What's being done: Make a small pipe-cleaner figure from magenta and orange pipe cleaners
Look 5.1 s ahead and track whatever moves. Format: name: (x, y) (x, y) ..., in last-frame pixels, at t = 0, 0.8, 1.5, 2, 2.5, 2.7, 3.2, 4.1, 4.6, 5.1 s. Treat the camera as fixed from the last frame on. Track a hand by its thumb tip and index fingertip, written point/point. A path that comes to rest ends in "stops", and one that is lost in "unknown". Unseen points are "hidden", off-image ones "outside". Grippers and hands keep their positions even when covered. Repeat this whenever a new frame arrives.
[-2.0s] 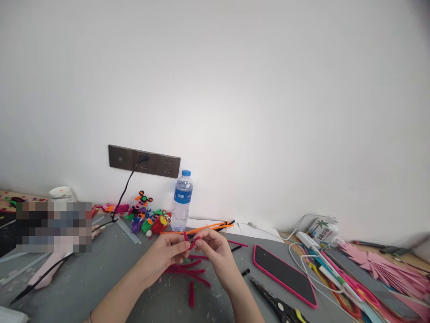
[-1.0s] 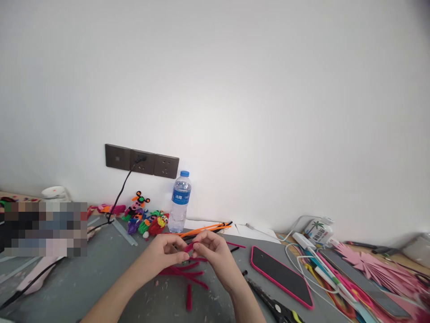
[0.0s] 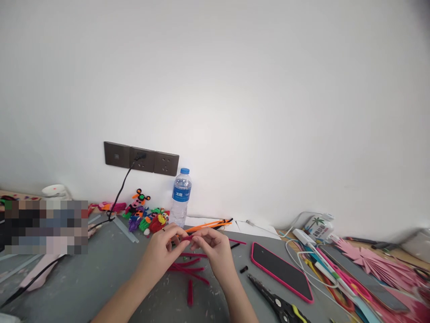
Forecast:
short folded magenta pipe cleaner: (187, 238) (187, 237) (189, 243) (189, 235) (186, 230) (186, 231) (183, 230) (191, 265) (185, 296) (179, 283)
curved magenta pipe cleaner: (189, 273) (189, 273) (189, 273) (189, 273) (189, 273) (189, 273) (189, 273) (189, 273) (189, 273) (185, 264)
left hand: (186, 240)/(186, 245) (188, 239)/(189, 239) (189, 243)/(188, 248) (188, 237)/(187, 239) (184, 232)/(183, 232) (183, 232)/(183, 230) (181, 231)/(183, 229) (193, 268)/(193, 271) (180, 299)/(188, 296) (176, 283)/(178, 284)
right hand: (193, 236)/(194, 240) (193, 238)/(191, 238) (194, 240)/(193, 245) (196, 232)/(195, 237) (193, 234)/(186, 232) (191, 234)/(185, 232) (187, 239)/(184, 228) (220, 220)/(215, 215) (206, 226)/(203, 226) (191, 264)/(186, 267)

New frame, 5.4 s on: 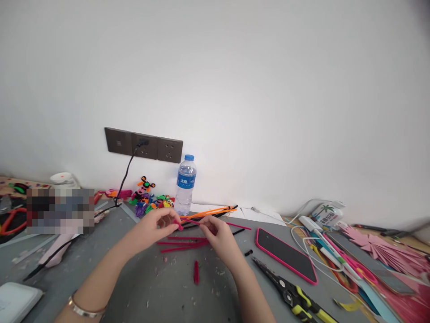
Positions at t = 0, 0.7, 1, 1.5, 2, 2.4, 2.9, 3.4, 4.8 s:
short folded magenta pipe cleaner: (179, 225) (184, 217) (185, 216) (188, 217) (187, 216) (187, 219) (188, 221) (191, 226) (189, 268)
curved magenta pipe cleaner: (198, 224) (222, 218) (227, 216) (210, 216) (209, 217) (211, 219) stops
left hand: (179, 224)/(178, 227) (185, 213)/(182, 212) (185, 213)/(186, 208) (191, 218)/(190, 216) (189, 216)/(188, 214) (189, 217)/(186, 217) (189, 216)/(186, 218) (191, 219)/(189, 220) (194, 224)/(194, 230)
right hand: (202, 225)/(201, 230) (218, 209)/(215, 202) (219, 212)/(211, 205) (212, 210)/(201, 219) (206, 213)/(193, 219) (205, 214)/(192, 221) (197, 222)/(196, 224) (197, 225)/(195, 229) (200, 222)/(203, 224)

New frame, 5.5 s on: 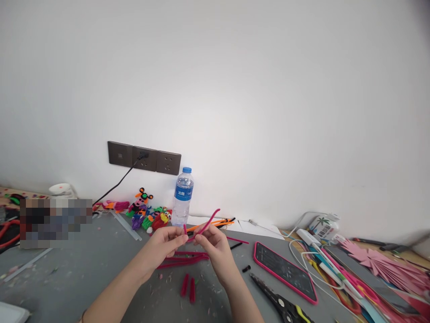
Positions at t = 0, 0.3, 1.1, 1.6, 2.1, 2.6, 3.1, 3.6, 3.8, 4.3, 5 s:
curved magenta pipe cleaner: (201, 231) (198, 234) (202, 232) (197, 231) (194, 234) (196, 236) (194, 234) (194, 238) (194, 237) (194, 236) (195, 243)
left hand: (190, 233)/(187, 243) (195, 251)/(183, 263) (189, 239)/(186, 250) (186, 225)/(184, 231) (186, 224)/(181, 229) (195, 242)/(192, 247) (186, 226)/(183, 229) (193, 238)/(191, 242) (191, 233)/(187, 239) (192, 233)/(187, 236) (195, 251)/(187, 255)
right hand: (196, 234)/(195, 235) (195, 239)/(194, 240) (197, 232)/(203, 234) (194, 230)/(194, 233) (189, 235)/(191, 235) (197, 235)/(196, 234) (195, 236)/(195, 237) (195, 236)/(195, 235) (196, 236)/(196, 236) (198, 233)/(199, 236) (192, 245)/(190, 245)

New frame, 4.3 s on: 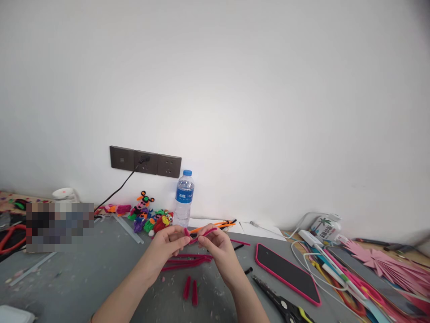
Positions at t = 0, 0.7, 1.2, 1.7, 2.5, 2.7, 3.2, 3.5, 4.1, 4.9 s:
curved magenta pipe cleaner: (196, 239) (196, 245) (195, 241) (195, 241) (194, 234) (193, 233) (190, 235) (189, 236) (188, 235) (194, 260)
left hand: (194, 236)/(189, 238) (197, 254)/(189, 258) (195, 246)/(185, 261) (192, 246)/(186, 263) (190, 231)/(191, 238) (192, 232)/(192, 235) (186, 227)/(185, 230) (186, 227)/(185, 229) (186, 226)/(184, 230) (197, 265)/(190, 272)
right hand: (199, 235)/(200, 238) (194, 247)/(192, 247) (197, 237)/(196, 239) (197, 236)/(196, 239) (197, 234)/(200, 236) (198, 237)/(198, 245) (194, 240)/(194, 240) (193, 241)/(193, 242) (192, 241)/(191, 242) (195, 248)/(195, 248)

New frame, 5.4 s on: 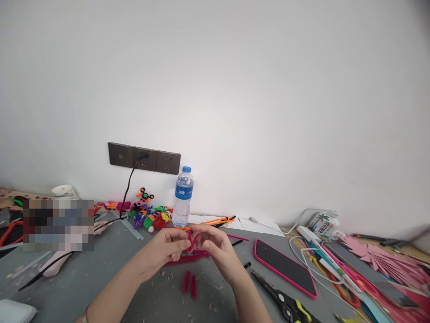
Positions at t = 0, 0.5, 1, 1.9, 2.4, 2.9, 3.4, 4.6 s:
short folded magenta pipe cleaner: (186, 281) (186, 281) (186, 281) (186, 281) (186, 281) (186, 281) (186, 281) (194, 235)
curved magenta pipe cleaner: (191, 241) (191, 245) (190, 239) (191, 239) (189, 229) (189, 234) stops
left hand: (193, 241)/(188, 250) (192, 240)/(190, 255) (190, 242)/(190, 250) (194, 243)/(187, 252) (191, 229)/(188, 238) (190, 234)/(189, 243) (191, 238)/(188, 236) (189, 234)/(187, 236)
right hand: (200, 242)/(191, 229) (194, 238)/(196, 241) (192, 235)/(194, 242) (196, 233)/(195, 238) (193, 231)/(188, 229) (192, 234)/(190, 235) (193, 233)/(193, 240) (200, 228)/(200, 233)

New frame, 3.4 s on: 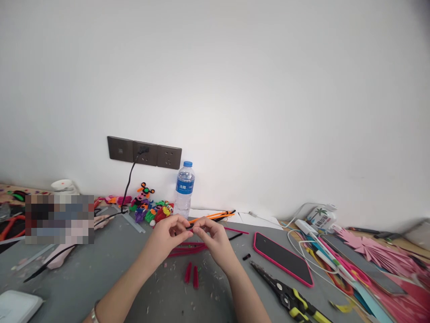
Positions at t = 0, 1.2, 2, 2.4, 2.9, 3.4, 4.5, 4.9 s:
short folded magenta pipe cleaner: (188, 273) (196, 228) (194, 231) (193, 229) (189, 226) (188, 227) (192, 261) (192, 261)
curved magenta pipe cleaner: (191, 229) (189, 227) (191, 230) (191, 229) (187, 227) (186, 228) (189, 266) (189, 266)
straight magenta pipe cleaner: (189, 244) (189, 244) (189, 244) (189, 244) (189, 244) (189, 244) (194, 234) (194, 231)
right hand: (194, 226)/(194, 233) (201, 221)/(201, 226) (195, 226)/(198, 232) (197, 224)/(194, 224) (195, 228)/(193, 232) (202, 246)/(189, 241) (210, 241)/(199, 230) (202, 234)/(194, 230)

